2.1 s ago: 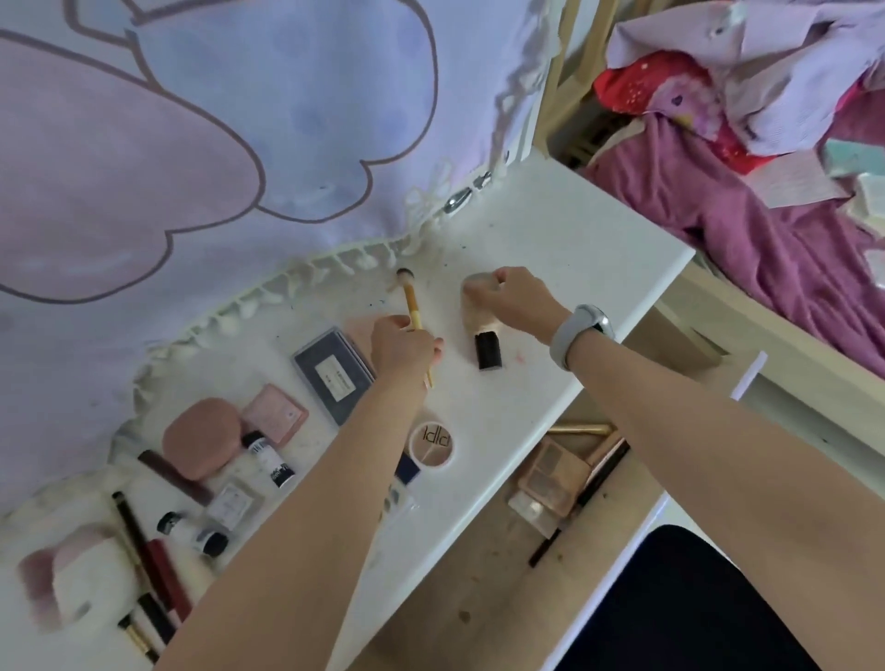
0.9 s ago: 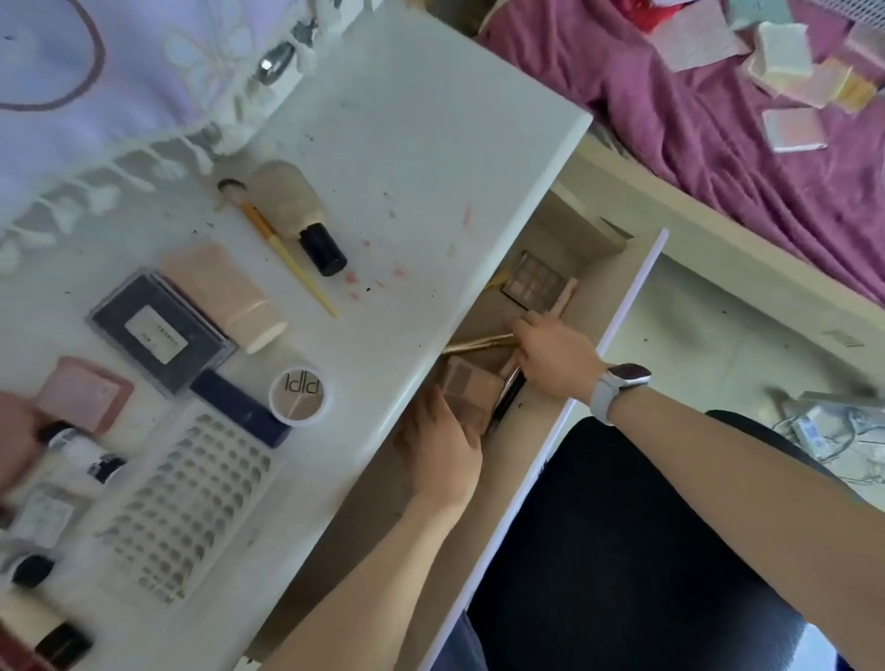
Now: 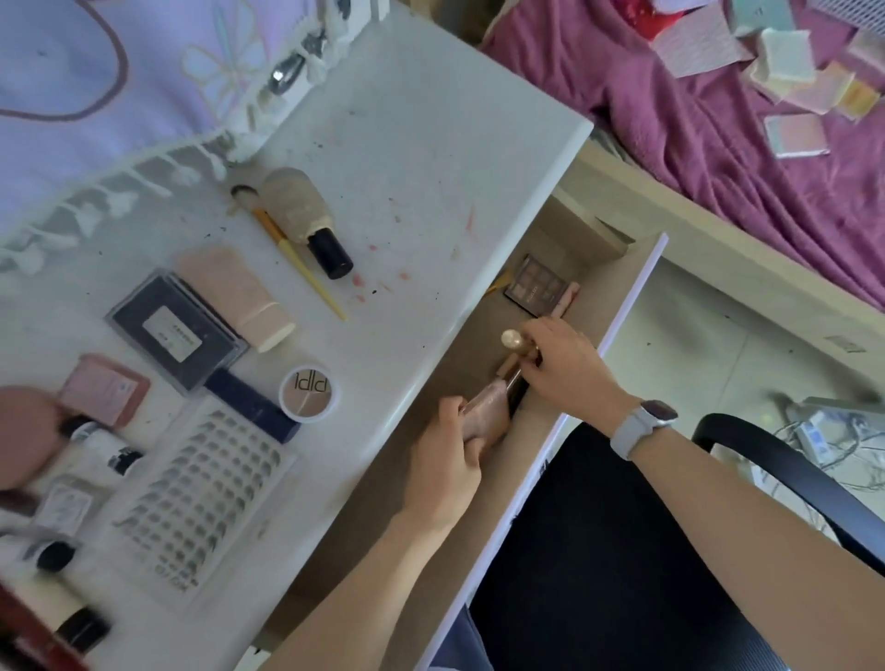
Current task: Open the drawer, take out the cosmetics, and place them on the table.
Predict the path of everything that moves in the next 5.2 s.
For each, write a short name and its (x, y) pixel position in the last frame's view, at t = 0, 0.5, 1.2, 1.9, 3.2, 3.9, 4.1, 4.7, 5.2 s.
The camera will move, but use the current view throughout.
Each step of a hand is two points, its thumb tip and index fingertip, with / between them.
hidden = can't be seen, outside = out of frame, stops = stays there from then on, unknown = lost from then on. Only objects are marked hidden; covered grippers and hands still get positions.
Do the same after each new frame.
tan contour palette: (485, 414) (388, 405) outside outside outside stops
clear square makeup palette: hidden (392, 494) outside outside outside stops
gold cosmetic tube: (519, 343) (454, 335) outside outside outside stops
bunch of makeup pencils: (513, 379) (513, 379) (513, 379) (513, 379) (513, 379) (525, 375) (530, 360) (506, 369) (460, 443)
left hand: (476, 433)/(464, 399) (379, 427)/(353, 371) outside outside outside/(123, 629) (508, 400)/(510, 373) (519, 378)/(519, 372) (503, 383)/(504, 369) (455, 452)/(461, 454)
right hand: (524, 353)/(518, 338) (409, 361)/(402, 356) outside outside (286, 621)/(269, 583) (577, 396)/(575, 357) (579, 395)/(568, 360) (597, 376)/(579, 362) (566, 321)/(555, 320)

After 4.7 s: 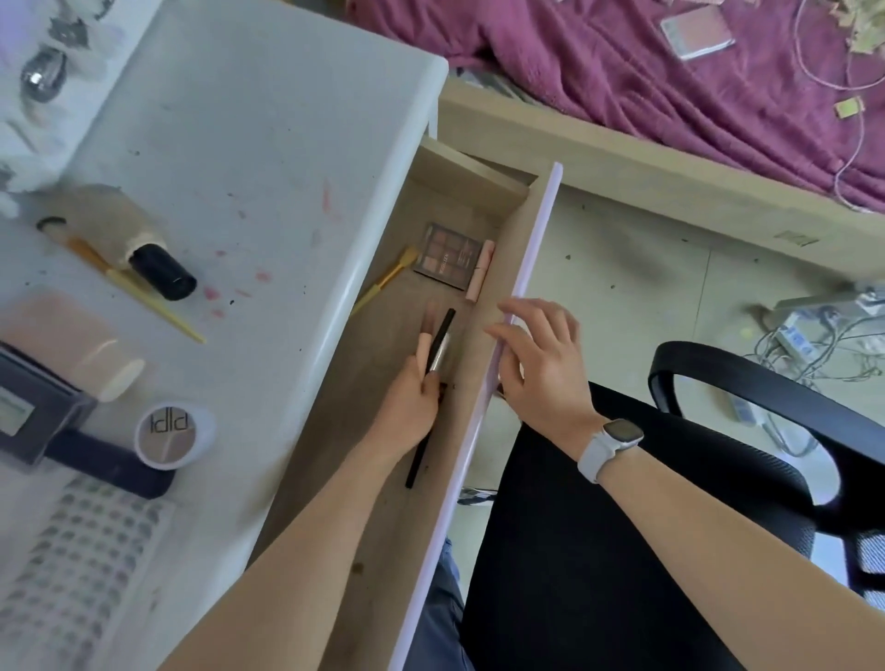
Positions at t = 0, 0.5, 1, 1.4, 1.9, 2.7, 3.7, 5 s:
bunch of makeup pencils: (430, 350) (387, 443) (368, 437) (345, 451) (332, 470) (130, 609) outside outside
slim pink cosmetic tube: (480, 270) (486, 252) (486, 250) (453, 362) (432, 422) (345, 490) outside outside
thin black makeup pencil: (419, 454) (419, 454) (419, 454) (419, 454) (426, 456) (266, 515) outside outside
left hand: (430, 366)/(432, 351) (391, 453)/(402, 452) (380, 452)/(381, 472) (363, 460)/(366, 479) (354, 479)/(355, 497) (203, 597)/(229, 607) outside outside
right hand: (514, 335)/(495, 325) (484, 284)/(477, 285) (468, 280)/(467, 279) (451, 350)/(449, 346) (432, 414)/(428, 415) (309, 500)/(303, 512) outside outside

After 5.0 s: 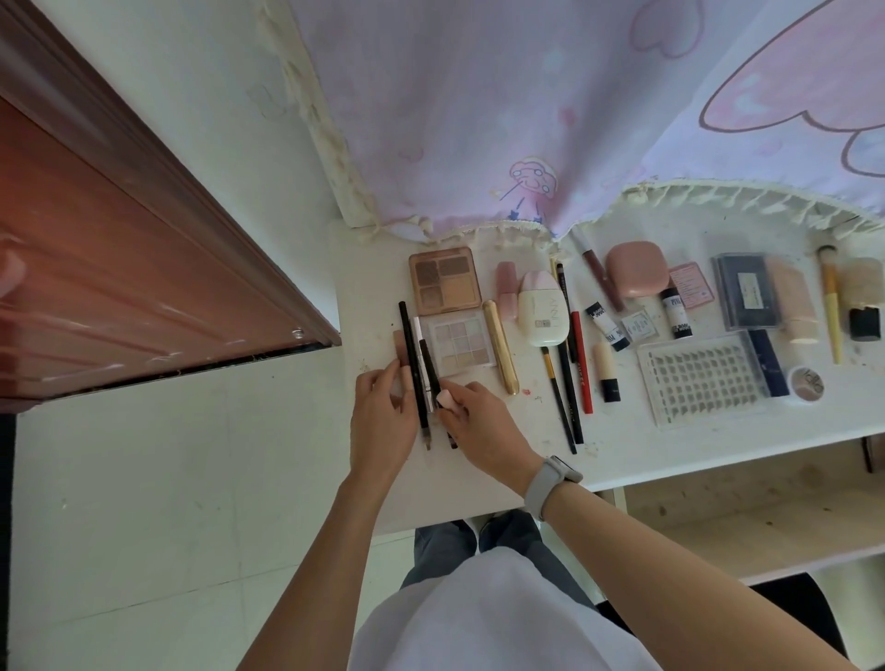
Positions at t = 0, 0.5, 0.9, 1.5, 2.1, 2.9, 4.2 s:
yellow makeup brush with pale bristles: (868, 423) (868, 423) (868, 423) (868, 423) (868, 423) (839, 427) outside
small dark-rimmed eyeshadow palette: (875, 451) (875, 451) (875, 451) (875, 451) (875, 451) (875, 451) outside
left hand: (408, 381)/(395, 351) (410, 386)/(401, 355) (418, 410)/(402, 369) (516, 411)/(517, 378) (800, 529)/(812, 511) (804, 459)/(812, 433) outside
right hand: (438, 402)/(431, 375) (467, 393)/(473, 351) (457, 408)/(461, 373) (593, 459)/(575, 432) (850, 579)/(861, 557) (874, 533)/outside outside

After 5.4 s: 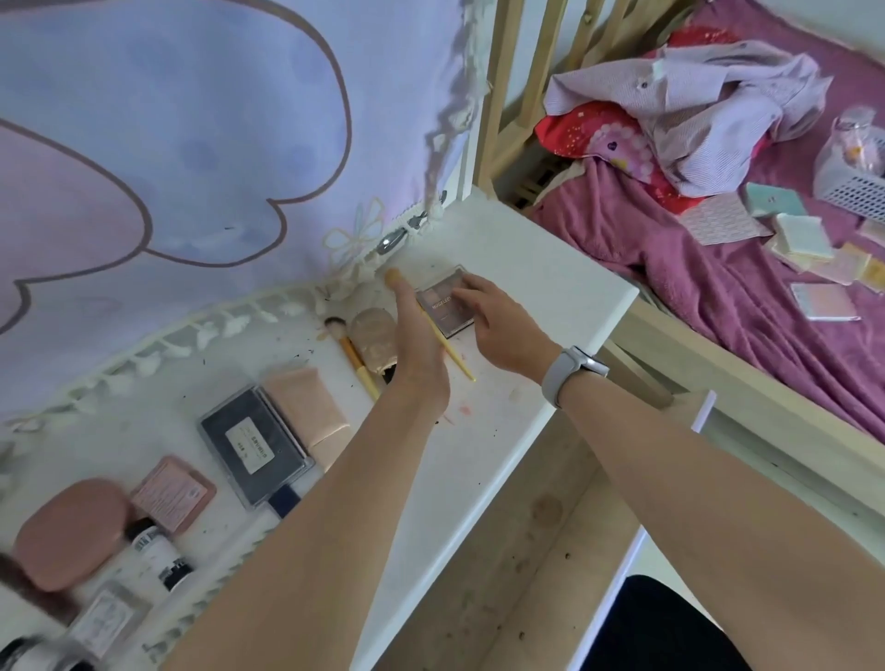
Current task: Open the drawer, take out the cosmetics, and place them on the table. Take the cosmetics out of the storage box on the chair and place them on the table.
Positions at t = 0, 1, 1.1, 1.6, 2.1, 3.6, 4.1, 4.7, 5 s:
wooden drawer with lilac front: (553, 533) (504, 555) (502, 555) (508, 546) (499, 485) hidden hidden hidden hidden
left hand: (405, 270)/(462, 269) outside/(551, 648) outside/(550, 649) outside/(519, 646) (418, 619)/(414, 553) unknown
right hand: (480, 312)/(453, 291) (599, 570)/(608, 583) (600, 570)/(614, 588) (586, 543)/(584, 533) (513, 513)/(525, 449) unknown

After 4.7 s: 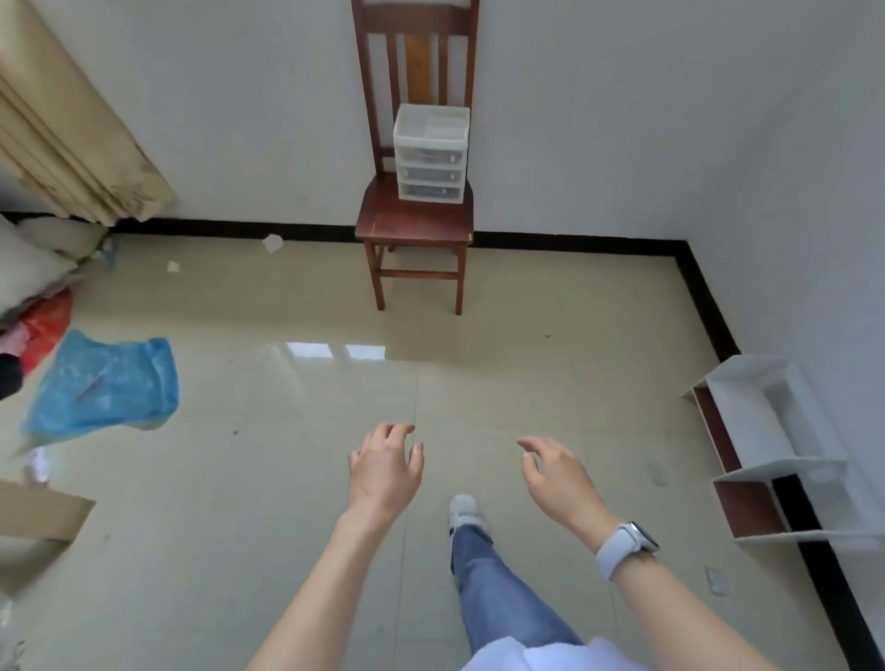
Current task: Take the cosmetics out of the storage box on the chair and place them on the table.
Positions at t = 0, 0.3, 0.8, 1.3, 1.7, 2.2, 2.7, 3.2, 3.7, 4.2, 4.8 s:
clear plastic organizer drawer: (430, 177) (430, 177) (430, 177) (430, 177) (431, 170) (430, 174) (423, 156) stops
tall foundation bottle with dark square cap: hidden hidden hidden hidden hidden (437, 164) (437, 164) (435, 163) (427, 156) (377, 162) (380, 180)
left hand: (415, 434)/(408, 418) (399, 275)/(395, 267) (363, 165)/(364, 164) (392, 154)/(397, 138) (404, 147)/(403, 142) (406, 177)/(405, 171) (403, 176)/(401, 178) (402, 180)/(404, 174) (409, 160)/(408, 155) (379, 151)/(380, 153) (383, 168)/(385, 173)
right hand: (525, 448)/(516, 435) (489, 280)/(482, 278) (432, 163)/(428, 165) (429, 160)/(431, 161) (429, 169)/(431, 161) (426, 187)/(428, 182) (437, 163)/(436, 160) (434, 166)/(436, 159) (420, 162)/(427, 150) (415, 153)/(417, 153) (406, 171)/(429, 170)

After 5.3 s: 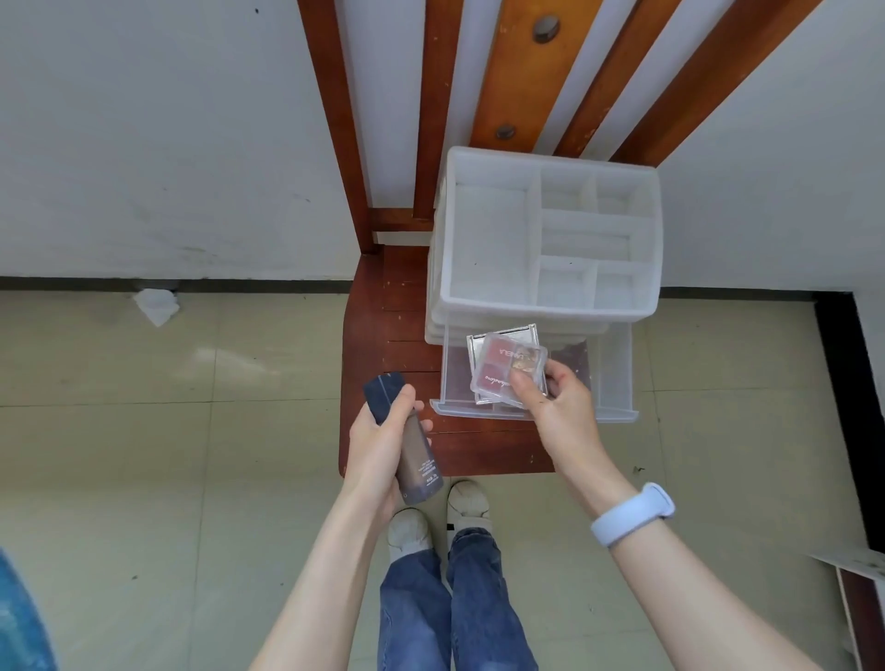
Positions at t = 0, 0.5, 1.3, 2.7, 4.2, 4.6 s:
clear plastic organizer drawer: (536, 371) (536, 371) (539, 338) hidden hidden hidden
tall foundation bottle with dark square cap: (405, 437) (391, 450) (366, 482) outside hidden hidden
stack of pink and silver makeup compacts: (506, 368) (452, 425) (422, 444) hidden hidden hidden
left hand: (415, 385)/(418, 396) (440, 423)/(414, 394) (407, 441)/(383, 425) outside unknown
right hand: (506, 369)/(517, 356) (453, 430)/(457, 399) (544, 359)/(529, 336) unknown

